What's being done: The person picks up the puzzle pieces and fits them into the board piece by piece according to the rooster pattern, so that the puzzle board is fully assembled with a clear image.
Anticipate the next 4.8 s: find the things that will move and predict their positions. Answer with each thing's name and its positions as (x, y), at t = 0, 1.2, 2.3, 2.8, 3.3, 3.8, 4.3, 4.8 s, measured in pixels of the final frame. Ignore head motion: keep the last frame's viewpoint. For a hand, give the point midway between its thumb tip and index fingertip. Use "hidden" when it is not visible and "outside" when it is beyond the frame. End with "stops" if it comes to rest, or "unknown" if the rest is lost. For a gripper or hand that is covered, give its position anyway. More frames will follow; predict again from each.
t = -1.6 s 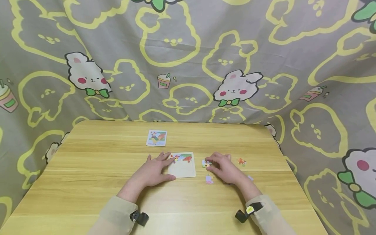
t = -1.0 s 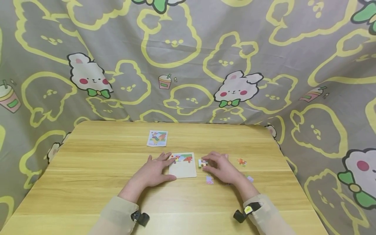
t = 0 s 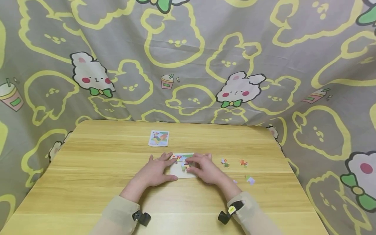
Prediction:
multicolored puzzle piece with rooster chest: (186, 167) (177, 165) stops
right hand: (186, 167) (175, 166) (176, 166) (177, 166) (177, 165) (183, 165) (203, 163) (214, 162)

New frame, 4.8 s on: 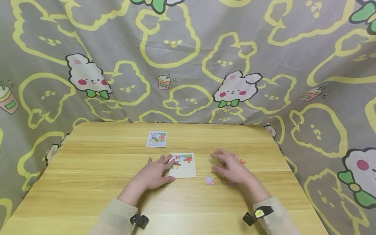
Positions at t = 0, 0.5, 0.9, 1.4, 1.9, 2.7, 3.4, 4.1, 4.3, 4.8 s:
green and blue puzzle piece: (222, 161) (222, 161) (223, 160) (223, 161) (222, 158) (218, 158) (210, 161) (199, 163) (195, 163) (184, 164)
right hand: (212, 162) (222, 161) (223, 163) (224, 163) (223, 160) (217, 159) (209, 162) (197, 164) (194, 163) (185, 164)

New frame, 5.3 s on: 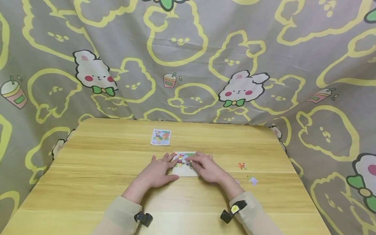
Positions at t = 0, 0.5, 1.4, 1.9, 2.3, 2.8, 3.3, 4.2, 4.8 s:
right hand: (188, 162) (188, 160) (186, 164) (184, 163) (184, 163) (184, 163) (185, 163) (214, 164) (237, 165)

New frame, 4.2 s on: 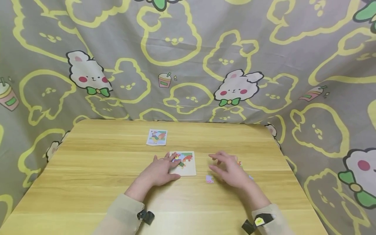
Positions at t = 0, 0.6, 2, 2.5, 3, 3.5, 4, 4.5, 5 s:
orange puzzle piece: (239, 163) (239, 163) (239, 164) (237, 164) (233, 162) (219, 161) (209, 161) (200, 162) (189, 162)
right hand: (210, 163) (232, 164) (240, 167) (237, 166) (234, 164) (220, 163) (209, 162) (199, 163) (191, 162)

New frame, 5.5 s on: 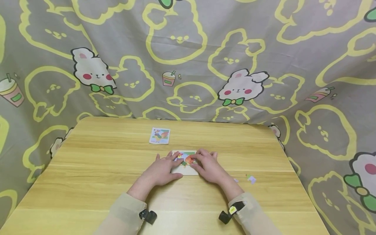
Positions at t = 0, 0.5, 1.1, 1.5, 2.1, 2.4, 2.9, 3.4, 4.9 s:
right hand: (190, 162) (190, 163) (193, 163) (193, 163) (193, 163) (193, 163) (200, 165) (209, 175) (211, 181)

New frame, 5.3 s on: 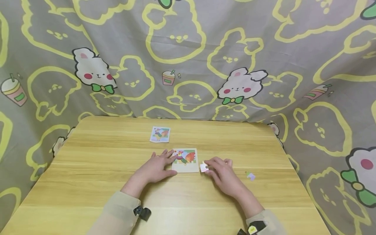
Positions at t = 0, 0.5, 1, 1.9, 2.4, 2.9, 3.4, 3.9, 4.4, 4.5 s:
lavender corner puzzle piece: (204, 168) (190, 166) (181, 167) (178, 167) stops
right hand: (205, 169) (190, 166) (181, 167) stops

